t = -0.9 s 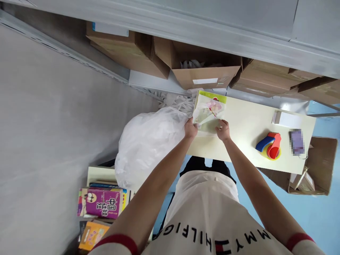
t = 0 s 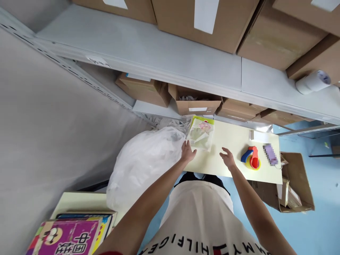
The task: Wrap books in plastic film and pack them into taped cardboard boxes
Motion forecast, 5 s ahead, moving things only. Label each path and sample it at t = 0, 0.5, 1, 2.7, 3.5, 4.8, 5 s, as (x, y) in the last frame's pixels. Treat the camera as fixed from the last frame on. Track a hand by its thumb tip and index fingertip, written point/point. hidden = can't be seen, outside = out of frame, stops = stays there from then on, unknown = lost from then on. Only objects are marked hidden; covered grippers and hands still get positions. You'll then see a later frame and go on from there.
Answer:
left hand: (195, 150)/(190, 140) (204, 162)/(201, 155) (202, 192)/(198, 185) outside outside outside outside
right hand: (219, 153)/(221, 149) (224, 160)/(222, 156) (217, 174)/(214, 169) outside outside outside outside

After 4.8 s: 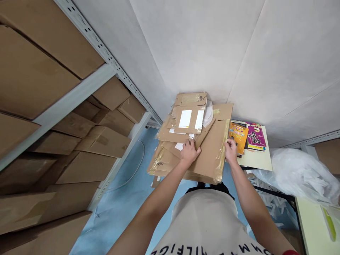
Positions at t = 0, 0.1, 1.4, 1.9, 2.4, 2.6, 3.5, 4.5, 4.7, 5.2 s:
cardboard box with white labels: (211, 147) (213, 145) (247, 150) (239, 148) (231, 135) (260, 146) outside outside outside outside
left hand: (199, 147)/(193, 141) (198, 147)/(193, 141) (210, 149)/(208, 147) (206, 139)/(203, 141) (201, 130)/(201, 131) (220, 133)/(220, 134) outside outside outside outside
right hand: (224, 141)/(223, 141) (226, 140)/(226, 140) (284, 148)/(284, 148) (279, 155)/(280, 154) (272, 140)/(283, 130) (286, 121)/(295, 100) outside outside outside outside

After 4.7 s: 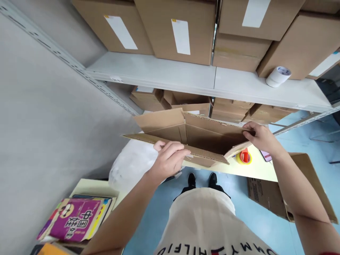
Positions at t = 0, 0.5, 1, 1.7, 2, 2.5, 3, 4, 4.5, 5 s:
cardboard box with white labels: (192, 137) (202, 142) (205, 148) (202, 141) (202, 146) (206, 159) (206, 158) (203, 151) (200, 152) (201, 156)
left hand: (182, 149)/(189, 154) (200, 169)/(208, 175) (203, 173)/(215, 175) (209, 156)/(214, 156) (171, 150)/(156, 133) (144, 186)/(174, 149) (167, 164)/(176, 146) (173, 152)/(167, 140) (172, 157)/(166, 148) (167, 189)/(171, 166)
right hand: (245, 132)/(242, 130) (245, 116)/(241, 115) (238, 119)/(234, 118) (230, 120)/(230, 116) (228, 124)/(231, 114) (244, 153)/(244, 140) (240, 162)/(239, 144) (233, 151)/(225, 138) (228, 148)/(222, 142) (235, 153)/(224, 144)

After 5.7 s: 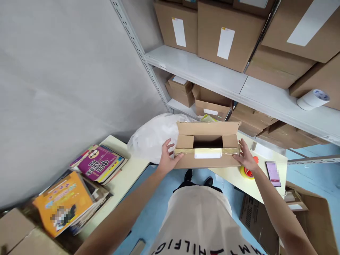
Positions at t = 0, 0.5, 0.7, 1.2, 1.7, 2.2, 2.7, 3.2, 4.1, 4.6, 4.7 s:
cardboard box with white labels: (208, 147) (207, 149) (208, 149) (208, 151) (211, 149) (218, 152) (221, 150) (209, 152) (203, 162) stops
blue and orange tape dispenser: (249, 169) (249, 169) (249, 169) (249, 169) (251, 163) (255, 165) (259, 161) (246, 136) (212, 144) (211, 148) (213, 149)
left hand: (182, 152)/(171, 140) (184, 152)/(167, 133) (183, 151)/(187, 139) (212, 160)/(212, 144) (212, 158)/(211, 143) (230, 162)/(234, 149) (239, 166)/(241, 148) (228, 169)/(224, 153) (196, 136)/(201, 140) (191, 141)/(188, 147) (181, 145)/(178, 151)
right hand: (233, 154)/(241, 138) (239, 140)/(234, 140) (233, 145)/(231, 143) (234, 147)/(230, 145) (248, 166)/(250, 165) (244, 167)/(251, 166) (256, 166)/(259, 161) (250, 131)/(247, 134) (218, 135)/(219, 138) (215, 141)/(217, 141) (216, 142)/(217, 143)

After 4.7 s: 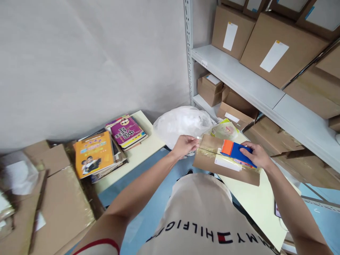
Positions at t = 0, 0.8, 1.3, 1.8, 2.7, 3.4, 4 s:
cardboard box with white labels: (226, 163) (226, 163) (230, 160) (238, 158) (251, 159) (246, 160) (253, 166)
blue and orange tape dispenser: (237, 154) (230, 152) (231, 152) (277, 168) (279, 172) (277, 172) (266, 195)
left hand: (204, 140)/(199, 145) (196, 148)/(195, 146) (208, 171)/(213, 138) (205, 169)/(211, 138) (256, 183)/(261, 166) (259, 187)/(262, 163) (263, 185)/(266, 188)
right hand: (238, 148)/(237, 149) (231, 148)/(232, 149) (230, 148)/(231, 148) (274, 163)/(275, 164) (278, 169)/(279, 168) (280, 171)/(281, 173) (260, 202)/(262, 192)

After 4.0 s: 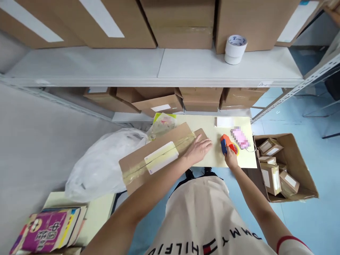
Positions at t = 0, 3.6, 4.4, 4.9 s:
cardboard box with white labels: (160, 157) (188, 129) (180, 129) (180, 142)
blue and orange tape dispenser: (228, 145) (188, 166) (188, 166) hidden
left hand: (206, 149)/(212, 147) (120, 149)/(126, 139) (161, 136)/(158, 121) (162, 154)/(150, 129)
right hand: (226, 154)/(224, 145) (215, 134)/(216, 132) (201, 144)/(212, 130) unknown

